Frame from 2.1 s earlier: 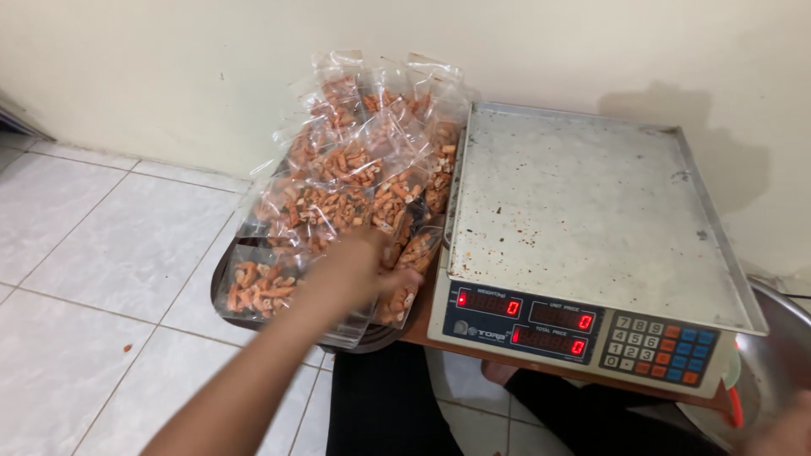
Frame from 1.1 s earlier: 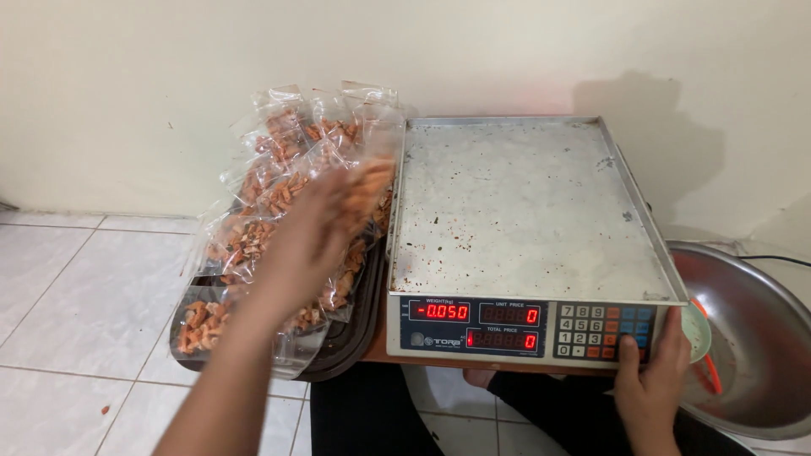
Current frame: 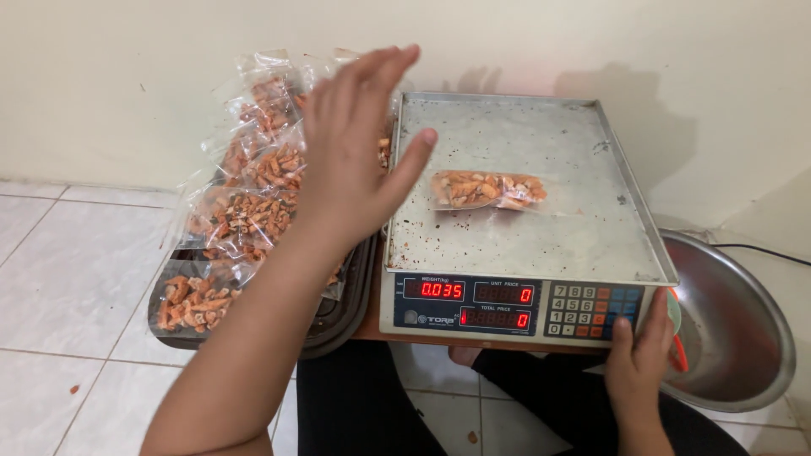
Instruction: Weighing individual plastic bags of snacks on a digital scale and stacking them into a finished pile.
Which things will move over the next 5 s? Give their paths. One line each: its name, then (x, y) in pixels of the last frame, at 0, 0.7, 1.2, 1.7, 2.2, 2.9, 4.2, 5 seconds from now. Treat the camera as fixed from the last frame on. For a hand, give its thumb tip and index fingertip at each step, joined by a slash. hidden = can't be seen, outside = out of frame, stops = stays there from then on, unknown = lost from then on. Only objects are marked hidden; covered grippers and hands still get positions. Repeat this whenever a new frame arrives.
clear plastic bag of orange snacks: (488, 191) (518, 193) (312, 247) (304, 307) stops
clear plastic bag of orange snacks: (243, 218) (243, 218) (243, 218) (262, 217) (239, 187) (536, 170) (515, 192) (552, 121)
clear plastic bag of orange snacks: hidden hidden hidden hidden hidden (225, 233) (225, 233) (251, 240)
left hand: (428, 128)/(412, 52) (496, 202)/(505, 168) (283, 271)/(296, 229) (252, 225)/(208, 192) (192, 164)/(182, 145) (451, 153)/(444, 170) (381, 126)/(372, 115) (258, 228)/(223, 208)
right hand: (624, 323)/(666, 292) (652, 328)/(675, 295) (652, 331)/(676, 298) (678, 312)/(704, 259) (715, 236)/(713, 198) (572, 154)/(578, 139) (528, 217)/(528, 170) (564, 153)/(564, 102)

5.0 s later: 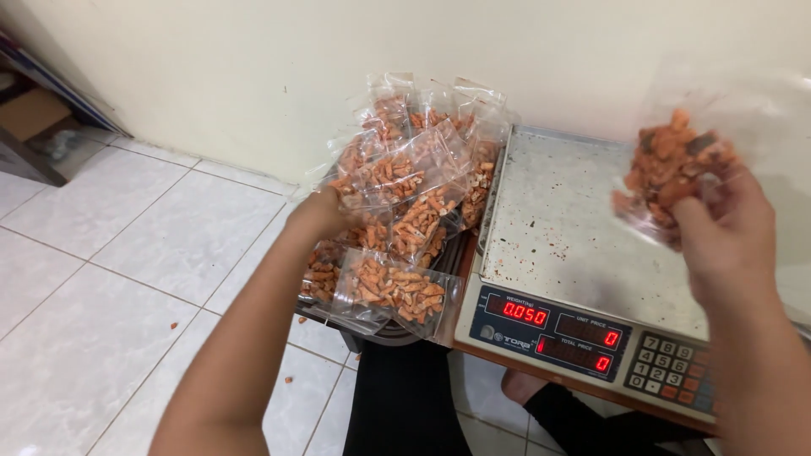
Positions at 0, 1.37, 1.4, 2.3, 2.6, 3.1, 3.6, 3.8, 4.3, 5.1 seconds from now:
clear plastic bag of orange snacks: (395, 289) (395, 289) (395, 289) (395, 289) (407, 286) (422, 254) (389, 206) (390, 204) (377, 202) (327, 224)
clear plastic bag of orange snacks: (672, 171) (541, 202) (547, 201) (662, 224) (725, 183) (637, 237) (636, 236) (607, 238) (565, 208) (398, 260)
clear plastic bag of orange snacks: (361, 228) (387, 186) (385, 186) (366, 211) stops
left hand: (367, 219)/(339, 197) (374, 146)/(372, 138) (370, 146)/(368, 139) (441, 282)/(433, 245) (429, 350)/(443, 264) (428, 298)/(433, 216) (420, 239)/(376, 150) (424, 240)/(383, 151) (410, 228)/(358, 146) (363, 234)/(300, 171)
right hand: (679, 203)/(688, 155) (545, 213)/(552, 184) (556, 209)/(565, 182) (695, 232)/(729, 187) (705, 205)/(714, 191) (623, 239)/(651, 182) (630, 236)/(641, 192) (588, 256)/(603, 227) (636, 164)/(658, 104) (393, 287)/(373, 265)

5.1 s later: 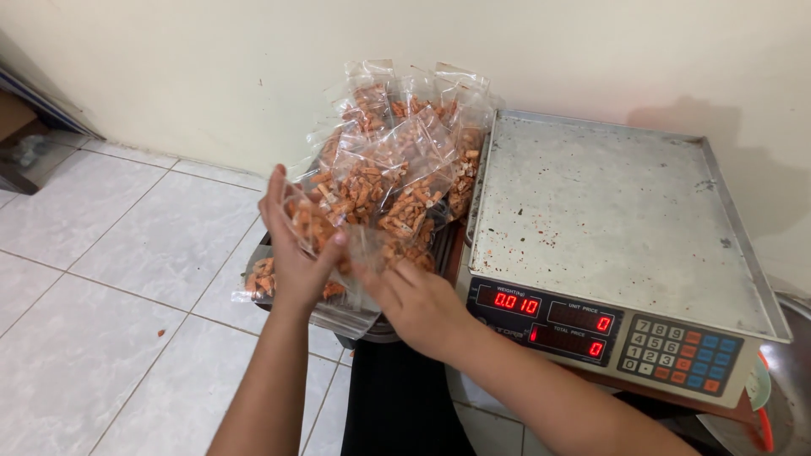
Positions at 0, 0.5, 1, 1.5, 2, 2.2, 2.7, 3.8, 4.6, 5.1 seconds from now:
clear plastic bag of orange snacks: (310, 225) (275, 224) (278, 221) (310, 224) (387, 217) (424, 215) (568, 207) (613, 207) (509, 210) (404, 256)
clear plastic bag of orange snacks: (387, 258) (404, 276) (395, 273) (396, 273) (398, 279) (398, 279) (398, 279) (398, 279) (398, 279) hidden
clear plastic bag of orange snacks: (265, 279) (265, 279) (265, 279) (265, 279) (265, 279) (265, 279) (265, 279) (265, 279) (306, 283) (293, 288)
left hand: (349, 233)/(279, 171) (314, 227)/(235, 171) (315, 223)/(239, 170) (350, 234)/(277, 168) (430, 246)/(375, 151) (472, 256)/(404, 141) (497, 247)/(473, 147) (320, 222)/(283, 171) (299, 272)/(265, 257) (283, 277)/(235, 255)
right hand: (384, 286)/(361, 266) (381, 334)/(355, 329) (395, 336)/(381, 318) (401, 318)/(398, 309) (397, 347)/(400, 291) (439, 298)/(468, 227) (653, 184)/(629, 151) (683, 252)/(680, 189) (572, 228)/(540, 212) (419, 320)/(394, 299)

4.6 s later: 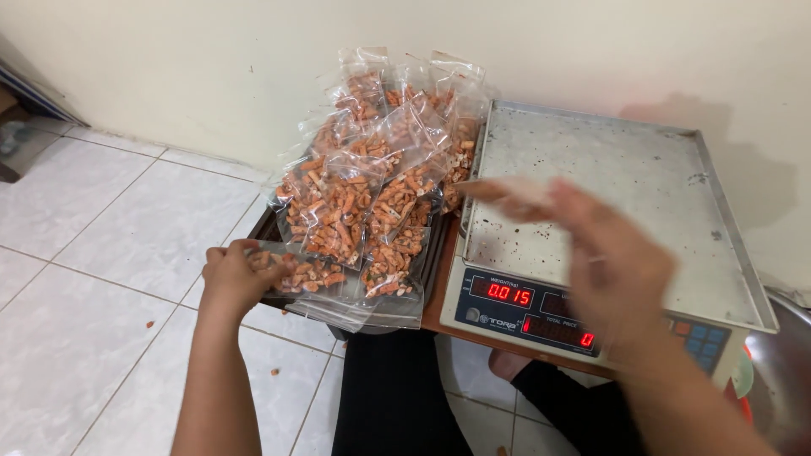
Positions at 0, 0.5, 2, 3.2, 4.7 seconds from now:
clear plastic bag of orange snacks: (507, 199) (399, 247) (417, 246) stops
clear plastic bag of orange snacks: (299, 274) (286, 278) (524, 255) (609, 211) (605, 165)
left hand: (292, 263)/(258, 247) (275, 267)/(226, 245) (445, 255)/(437, 219) (637, 130)/(638, 122) (593, 181)/(573, 186)
right hand: (570, 218)/(538, 201) (413, 311)/(388, 289) (527, 259)/(646, 159) (702, 144)/(752, 112) (648, 191)/(641, 193)

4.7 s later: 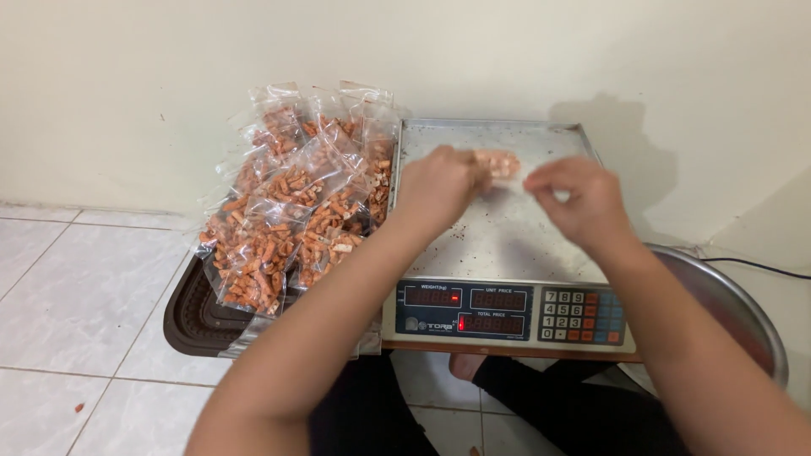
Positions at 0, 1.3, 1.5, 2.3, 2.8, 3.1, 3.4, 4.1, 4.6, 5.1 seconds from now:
clear plastic bag of orange snacks: (497, 166) (479, 170) (481, 168) (259, 287) (250, 296) stops
clear plastic bag of orange snacks: (252, 265) (252, 265) (250, 268) (151, 197) (219, 191) (371, 220) (479, 263) (515, 310) (495, 182) (490, 183)
left hand: (487, 182)/(471, 189) (266, 180)/(255, 153) (257, 232)/(233, 203) (183, 229)/(98, 189) (254, 226)/(155, 153) (408, 273)/(353, 185) (489, 242)/(447, 176) (514, 233)/(513, 232) (488, 203)/(487, 203) (446, 189)/(438, 147)
right hand: (532, 184)/(526, 186) (517, 227)/(506, 214) (521, 178)/(513, 163) (262, 334)/(255, 311) (256, 351)/(260, 322) (428, 227)/(448, 181) (533, 197)/(524, 186) (530, 230)/(532, 228) (519, 203)/(509, 195) (635, 224)/(657, 186)

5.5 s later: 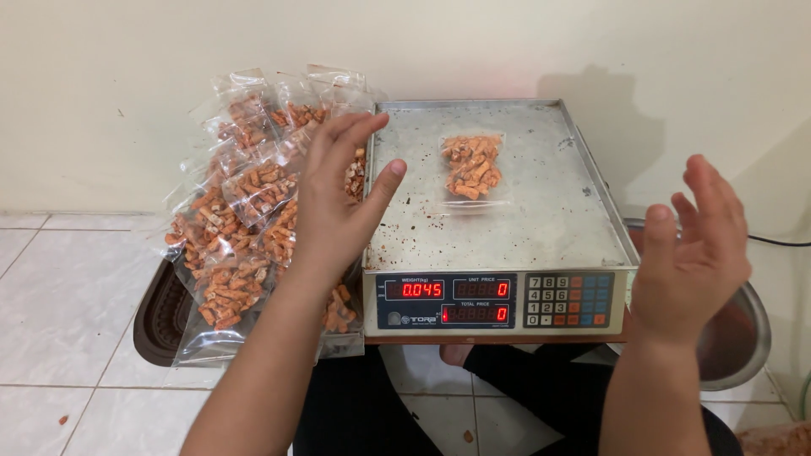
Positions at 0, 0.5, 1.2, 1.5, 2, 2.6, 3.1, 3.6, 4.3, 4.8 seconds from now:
clear plastic bag of orange snacks: (471, 167) (471, 167) (325, 186) (251, 265) (251, 285) stops
clear plastic bag of orange snacks: (203, 227) (203, 227) (203, 227) (203, 227) (203, 227) (178, 239) (126, 180) (460, 202) (511, 294) (477, 174)
left hand: (399, 162)/(386, 119) (411, 172)/(401, 127) (327, 227)/(319, 226) (229, 308)/(220, 310) (201, 314)/(202, 270) (125, 228)/(130, 234) (54, 172)/(62, 179) (425, 172)/(431, 125) (499, 221)/(500, 194) (473, 214)/(475, 203)
right hand: (664, 203)/(698, 170) (506, 230)/(497, 175) (453, 251)/(458, 217) (545, 267)/(548, 243) (552, 271)/(554, 250) (567, 268)/(569, 248) (518, 273)/(515, 245) (484, 216)/(521, 130) (541, 207)/(541, 197) (516, 206)/(501, 197)

